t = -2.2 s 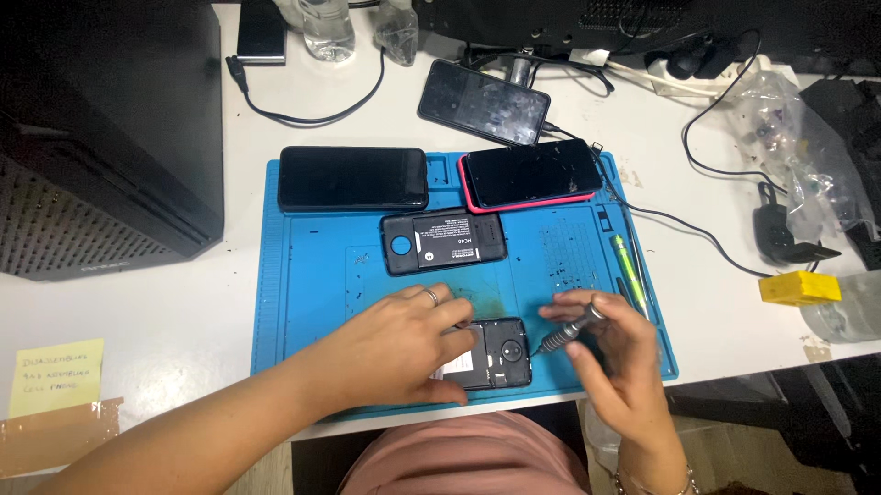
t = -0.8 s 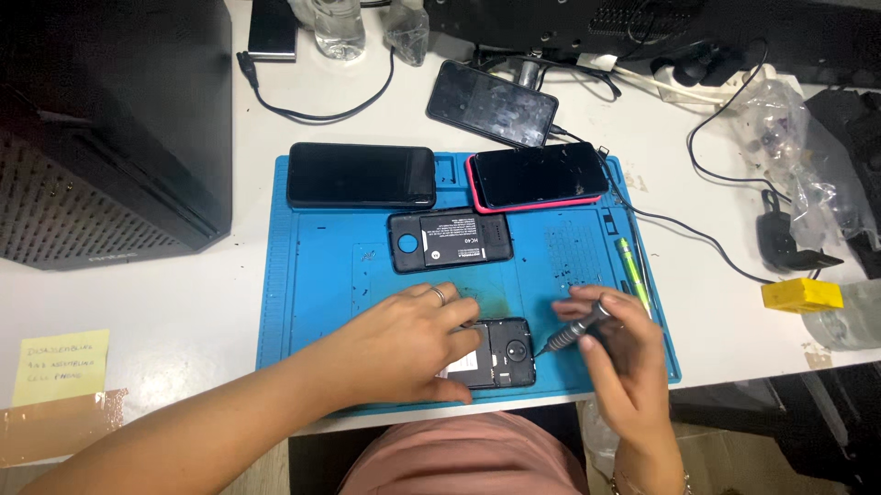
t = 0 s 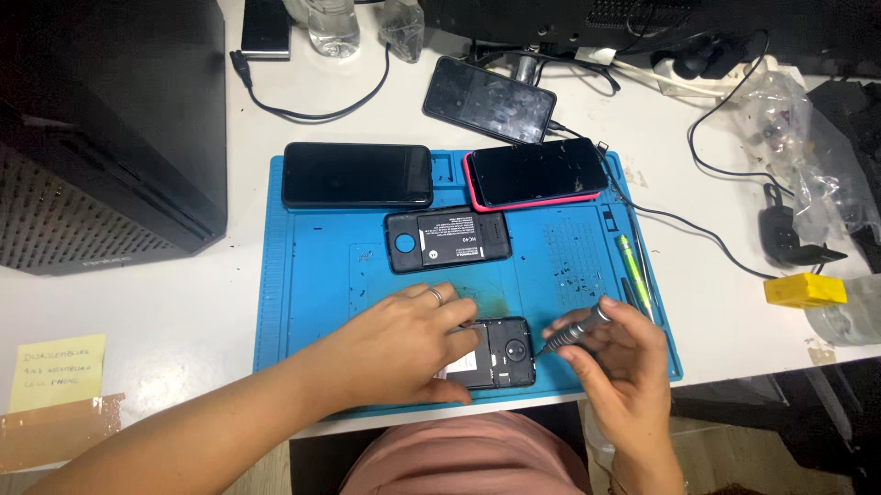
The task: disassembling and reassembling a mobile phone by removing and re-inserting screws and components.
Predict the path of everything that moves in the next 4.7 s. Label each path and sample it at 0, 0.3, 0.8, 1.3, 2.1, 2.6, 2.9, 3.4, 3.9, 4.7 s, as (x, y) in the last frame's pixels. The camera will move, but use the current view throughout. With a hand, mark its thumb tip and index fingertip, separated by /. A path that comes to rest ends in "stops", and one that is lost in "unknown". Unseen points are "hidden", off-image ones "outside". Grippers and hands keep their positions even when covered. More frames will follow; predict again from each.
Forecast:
silver precision screwdriver: (573, 330) (574, 331) (576, 333) (586, 331) (528, 279) (573, 273) (606, 278) (591, 307) (596, 308) (604, 308)
left hand: (464, 401)/(460, 344) (465, 399)/(462, 344) (465, 400)/(459, 345) (467, 403)/(458, 348) (461, 328)/(467, 311) (457, 301)/(460, 287) (467, 343)/(461, 307) (472, 399)/(474, 332) (474, 403)/(473, 333) (485, 399)/(498, 322)
right hand: (567, 354)/(604, 307) (569, 354)/(601, 307) (571, 357)/(607, 310) (577, 355)/(627, 309) (515, 294)/(566, 254) (555, 289)/(616, 248) (590, 293)/(653, 253) (576, 325)/(635, 288) (597, 317)/(638, 274) (603, 315)/(650, 273)

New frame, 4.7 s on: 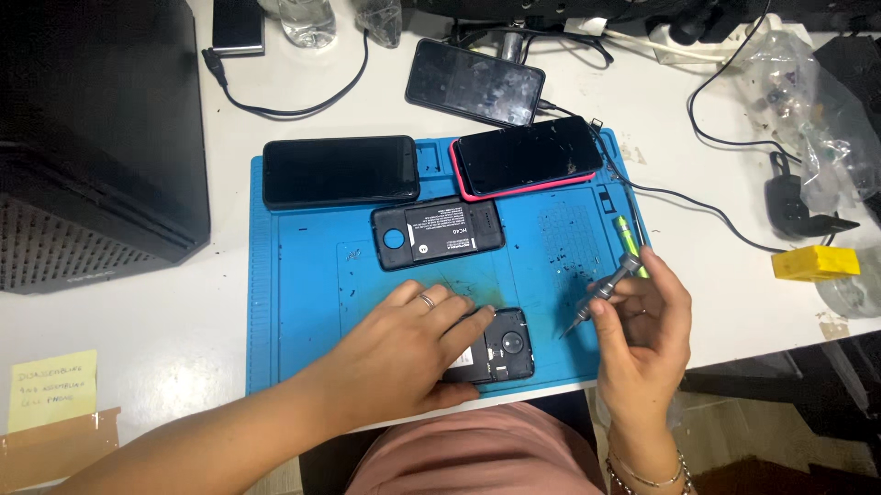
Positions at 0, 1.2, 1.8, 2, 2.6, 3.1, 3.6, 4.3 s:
black phone with back removed: (472, 348) (477, 334) (493, 311) (491, 313) (492, 308) (522, 287) (390, 297) (460, 338)
silver precision screwdriver: (600, 293) (619, 283) (630, 270) (627, 271) (636, 279) stops
left hand: (480, 393)/(490, 314) (475, 389)/(483, 297) (465, 364)/(481, 314) (454, 334)/(455, 297) (371, 312)/(380, 277) (446, 353)/(420, 213) (398, 313)/(414, 277) (461, 356)/(489, 327)
right hand: (598, 301)/(645, 255) (609, 295)/(647, 254) (618, 280)/(636, 274) (615, 280)/(637, 271) (518, 342)/(490, 263) (558, 319)/(556, 247) (808, 269)/(816, 239) (661, 339)/(672, 329)

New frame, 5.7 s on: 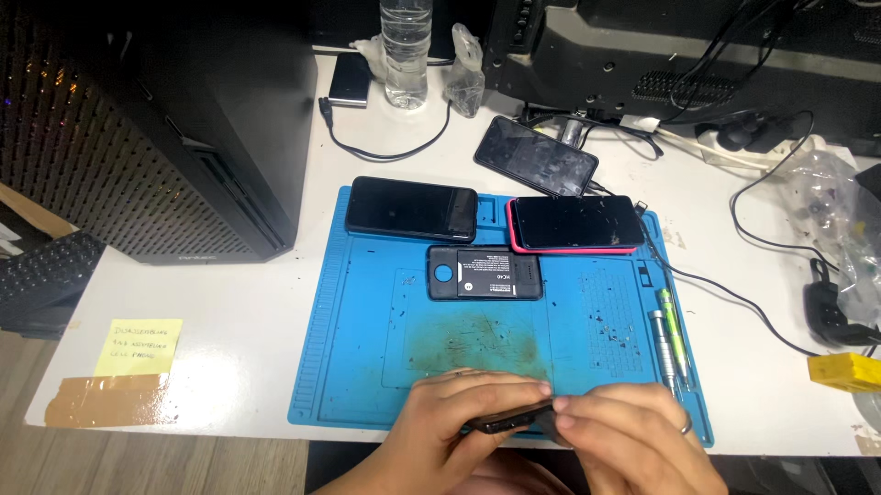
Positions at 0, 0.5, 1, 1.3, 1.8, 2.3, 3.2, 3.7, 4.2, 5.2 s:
black phone with back removed: (507, 418) (519, 423) (525, 424) (513, 416) (515, 421) (526, 423) (499, 396) (497, 396) (506, 400) (513, 398)
thin metal pry pick: (549, 418) (557, 420) (612, 392) (588, 432) (578, 427) (577, 417) (572, 407) (558, 405) (571, 394) (586, 391)
left hand: (515, 414)/(547, 393) (507, 426)/(549, 396) (543, 438)/(565, 409) (536, 428)/(557, 406) (535, 430)/(558, 409) (542, 436)/(557, 409) (518, 404)/(527, 386) (515, 406)/(526, 385) (525, 413)/(537, 397) (537, 414)/(527, 379)
right hand: (565, 441)/(556, 420) (575, 411)/(554, 413) (629, 397)/(623, 386) (586, 433)/(589, 424) (583, 437)/(593, 422) (599, 411)/(584, 427) (575, 413)/(573, 396) (560, 409)/(567, 401) (575, 391)/(562, 406) (593, 390)/(577, 402)

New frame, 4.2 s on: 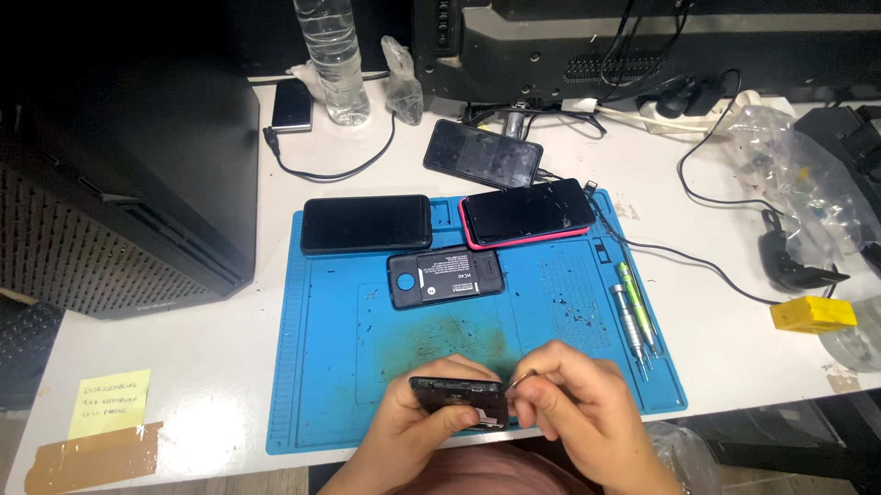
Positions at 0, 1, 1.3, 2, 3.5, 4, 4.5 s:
black phone with back removed: (461, 399) (473, 395) (479, 402) (481, 417) (486, 416) (491, 414) (491, 405)
thin metal pry pick: (522, 382) (536, 377) (540, 393) (510, 413) hidden hidden hidden
left hand: (480, 408)/(492, 391) (498, 407)/(485, 375) (499, 416)/(491, 390) (497, 427)/(495, 399) (497, 425)/(502, 399) (504, 422)/(505, 400) (505, 409)/(500, 391)
right hand: (525, 380)/(517, 396) (542, 375)/(532, 389) (553, 393)/(547, 390) (512, 406)/(516, 402) (497, 415)/(495, 418) (492, 412)/(504, 412) (487, 384)/(501, 401)

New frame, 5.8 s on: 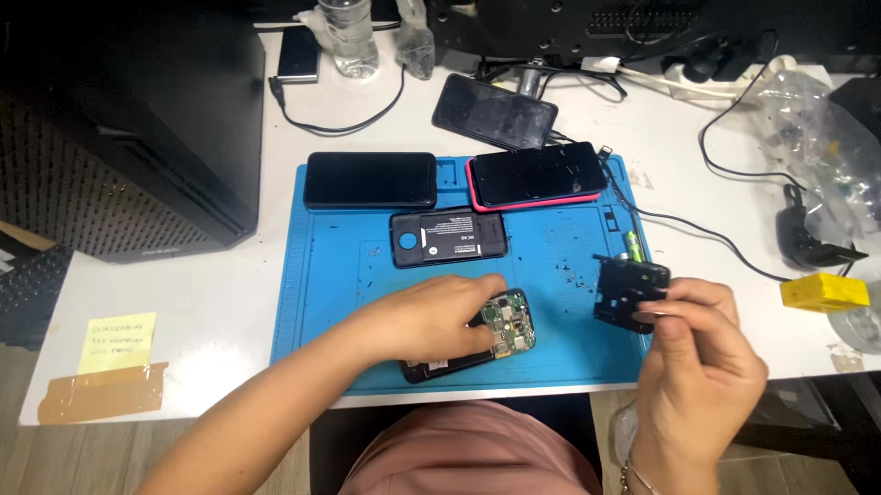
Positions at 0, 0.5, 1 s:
thin metal pry pick: (650, 315) (666, 316) (628, 329)
black plastic motherboard cover: (630, 294) (635, 309) (598, 326)
left hand: (490, 334)/(496, 303) (498, 380)/(519, 301) (508, 380)/(515, 319)
right hand: (664, 313)/(656, 306) (676, 322)/(663, 315) (634, 336)/(627, 332)

